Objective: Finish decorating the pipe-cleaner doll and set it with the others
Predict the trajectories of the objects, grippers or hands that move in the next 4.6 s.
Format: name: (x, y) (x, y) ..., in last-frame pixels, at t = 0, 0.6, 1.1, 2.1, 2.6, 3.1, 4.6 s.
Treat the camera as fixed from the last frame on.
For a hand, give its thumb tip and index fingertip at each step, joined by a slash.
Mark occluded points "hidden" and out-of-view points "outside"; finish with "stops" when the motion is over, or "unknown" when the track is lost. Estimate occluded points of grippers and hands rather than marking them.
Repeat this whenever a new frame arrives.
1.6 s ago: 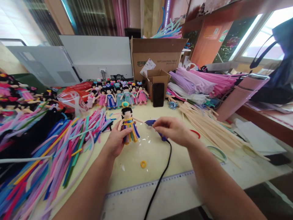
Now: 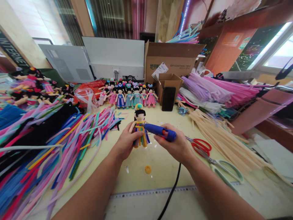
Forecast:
right hand: (155, 137)/(158, 136) (154, 137)/(157, 135) (157, 135)/(161, 135) (158, 133)/(163, 135) (159, 133)/(162, 134) (157, 134)/(162, 136) (158, 134)/(164, 136)

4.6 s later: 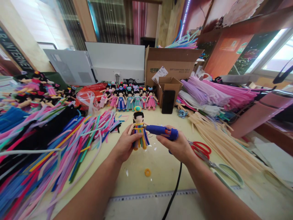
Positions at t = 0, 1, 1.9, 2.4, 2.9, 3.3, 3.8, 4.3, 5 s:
pipe-cleaner doll with rainbow skirt: (140, 129) (134, 127) (140, 131) (148, 136) (150, 137) (148, 135) (146, 133) (148, 137) (149, 138)
blue hot glue gun: (163, 131) (172, 134) hidden hidden hidden hidden hidden hidden (175, 132)
small yellow pipe-cleaner ring: (148, 173) (148, 173) (147, 139) (151, 135) (151, 134) (153, 135) (154, 132) (149, 135) (149, 135)
left hand: (145, 134)/(142, 124) (139, 131)/(136, 123) (145, 136)/(143, 127) (153, 140)/(149, 132) (154, 141)/(150, 133) (152, 140)/(148, 131) (150, 139)/(147, 131) (153, 142)/(150, 135) (154, 143)/(150, 136)
right hand: (157, 137)/(164, 139) (167, 137)/(169, 133) (148, 136)/(151, 138) (154, 133)/(151, 134) (154, 134)/(149, 133) (156, 133)/(154, 136) (155, 133)/(156, 132) (154, 135)/(150, 136) (153, 135)/(149, 136)

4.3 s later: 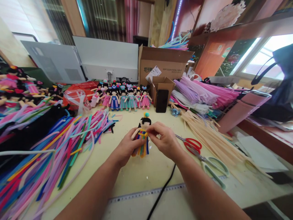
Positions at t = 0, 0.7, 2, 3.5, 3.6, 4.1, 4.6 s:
left hand: (148, 140)/(145, 133) (150, 141)/(145, 135) (149, 135)/(146, 130) (142, 130)/(139, 126) (141, 130)/(138, 127) (139, 132)/(137, 134) (127, 127)/(122, 137)
right hand: (149, 134)/(146, 134) (149, 134)/(144, 134) (145, 133)/(150, 130) (144, 135)/(142, 133) (143, 135)/(142, 134) (140, 138)/(140, 138) (142, 133)/(141, 135)

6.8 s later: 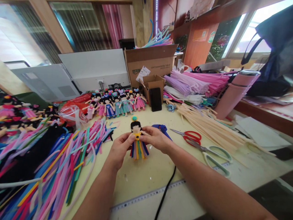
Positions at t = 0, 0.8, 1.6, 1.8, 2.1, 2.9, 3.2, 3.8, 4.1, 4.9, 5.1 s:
left hand: (137, 135)/(138, 134) (139, 138)/(138, 133) (139, 137)/(137, 133) (140, 137)/(138, 134) (139, 139)/(139, 133) (139, 138)/(138, 133) (139, 137)/(139, 134) (139, 136)/(137, 136) (140, 137)/(137, 136) (128, 130)/(131, 131) (122, 131)/(123, 132)
right hand: (137, 138)/(137, 134) (137, 138)/(137, 134) (138, 136)/(138, 134) (138, 136)/(139, 135) (138, 136)/(138, 134) (138, 134)/(135, 134) (139, 133)/(135, 132) (137, 138)/(133, 135) (137, 137)/(133, 135) (140, 141)/(138, 130) (141, 145)/(138, 134)

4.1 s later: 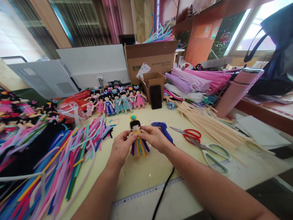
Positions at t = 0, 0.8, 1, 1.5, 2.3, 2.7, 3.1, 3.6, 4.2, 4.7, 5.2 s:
pipe-cleaner doll with rainbow skirt: (137, 136) (137, 133) (138, 139) (136, 145) (139, 147) stops
small yellow pipe-cleaner ring: (137, 134) (137, 130) (137, 136) (135, 141) (138, 144) stops
left hand: (139, 134)/(137, 134) (128, 128)/(131, 128) (121, 128)/(122, 130) (122, 131)/(122, 133) (126, 139)/(127, 143) (129, 136)/(130, 141) (115, 131)/(117, 139) (83, 146)/(84, 144) (73, 165)/(73, 167) (80, 156)/(79, 161) (74, 156)/(71, 157)
right hand: (136, 135)/(133, 133) (140, 138)/(138, 128) (140, 142)/(138, 131) (138, 147)/(135, 135) (142, 149)/(140, 138) (141, 149)/(137, 138) (137, 143)/(137, 143) (115, 206)/(118, 202) outside outside outside

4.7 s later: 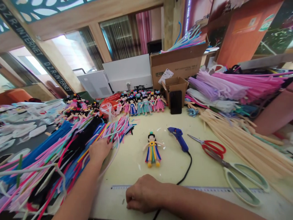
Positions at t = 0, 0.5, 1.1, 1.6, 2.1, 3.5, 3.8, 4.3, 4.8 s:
left hand: (111, 143)/(109, 146) (107, 142)/(105, 142) (107, 145)/(104, 144) (105, 146)/(103, 146) (105, 145)/(103, 145) (150, 144)/(149, 147) (149, 143)/(147, 147) (149, 144)/(148, 148) (142, 140)/(143, 142)

